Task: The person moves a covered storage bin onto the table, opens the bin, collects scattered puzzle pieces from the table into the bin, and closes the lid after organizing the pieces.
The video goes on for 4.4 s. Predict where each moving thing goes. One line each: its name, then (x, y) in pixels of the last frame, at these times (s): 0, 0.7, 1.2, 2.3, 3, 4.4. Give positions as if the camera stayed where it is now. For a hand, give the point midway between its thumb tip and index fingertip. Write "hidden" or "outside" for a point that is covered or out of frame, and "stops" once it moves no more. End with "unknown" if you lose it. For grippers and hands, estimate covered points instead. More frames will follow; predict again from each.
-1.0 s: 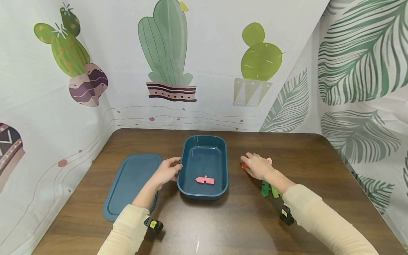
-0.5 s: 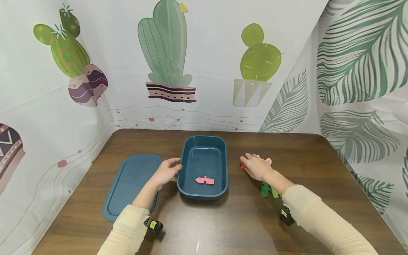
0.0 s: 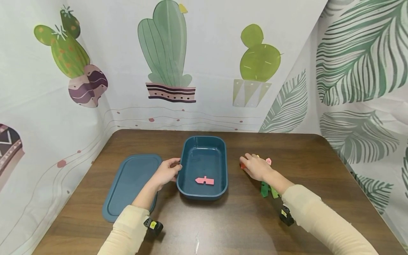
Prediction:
orange puzzle piece: (243, 166) (245, 161) (244, 157) (231, 154) (221, 155) (209, 162)
right hand: (245, 167) (247, 162) (247, 158) (234, 154) (223, 156) (211, 164)

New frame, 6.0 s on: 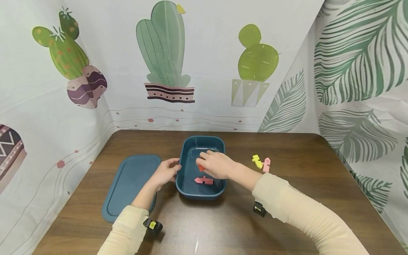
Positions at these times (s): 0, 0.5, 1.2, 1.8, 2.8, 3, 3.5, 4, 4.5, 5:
orange puzzle piece: (202, 169) (203, 170) (209, 174) stops
right hand: (203, 170) (203, 170) (201, 167) (208, 163) (224, 155) (228, 152) (235, 150) (240, 153) (245, 155) (249, 155)

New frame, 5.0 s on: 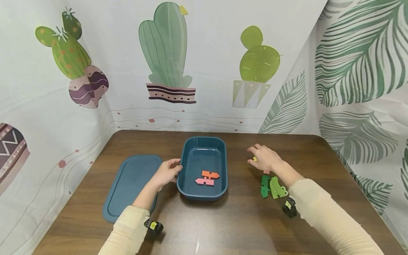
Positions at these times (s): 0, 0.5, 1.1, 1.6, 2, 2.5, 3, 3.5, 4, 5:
yellow puzzle piece: (255, 159) (255, 159) (256, 159) (255, 160) (253, 159) (252, 158) (252, 157) (251, 157) (251, 156) (244, 150)

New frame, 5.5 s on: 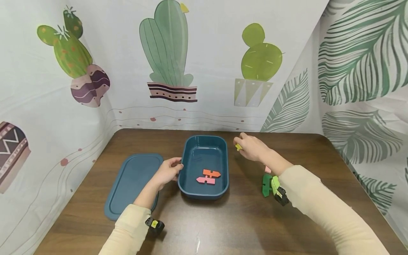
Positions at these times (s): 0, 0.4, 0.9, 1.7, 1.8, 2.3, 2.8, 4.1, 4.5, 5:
yellow puzzle piece: (239, 147) (234, 146) (228, 147) (218, 152) (217, 153) (213, 157) (209, 161) (204, 168) (209, 179) (209, 179)
right hand: (239, 148) (234, 147) (228, 147) (218, 154) (217, 155) (214, 159) (209, 164) (204, 172) stops

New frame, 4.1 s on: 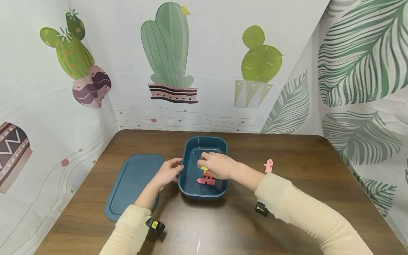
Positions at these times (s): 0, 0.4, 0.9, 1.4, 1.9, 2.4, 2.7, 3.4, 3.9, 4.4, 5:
yellow puzzle piece: (205, 169) (210, 180) stops
right hand: (204, 173) (203, 172) (204, 171) (207, 168) (214, 164) (224, 161) (231, 159) (247, 160) (253, 169) (259, 179) (264, 188)

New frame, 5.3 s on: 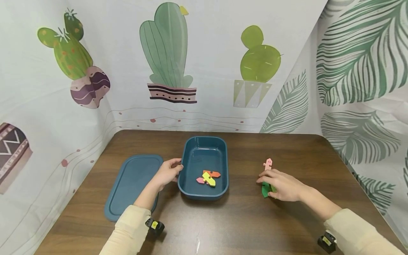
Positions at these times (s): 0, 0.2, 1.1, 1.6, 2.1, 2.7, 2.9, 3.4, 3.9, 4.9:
dark green puzzle piece: (266, 188) (265, 188) (256, 183) (253, 180) (253, 180) (252, 181) (252, 181) (252, 181) (251, 178) (249, 171)
right hand: (264, 189) (264, 189) (257, 185) (253, 182) (253, 184) (252, 184) (252, 184) (251, 184) (251, 181) (249, 173)

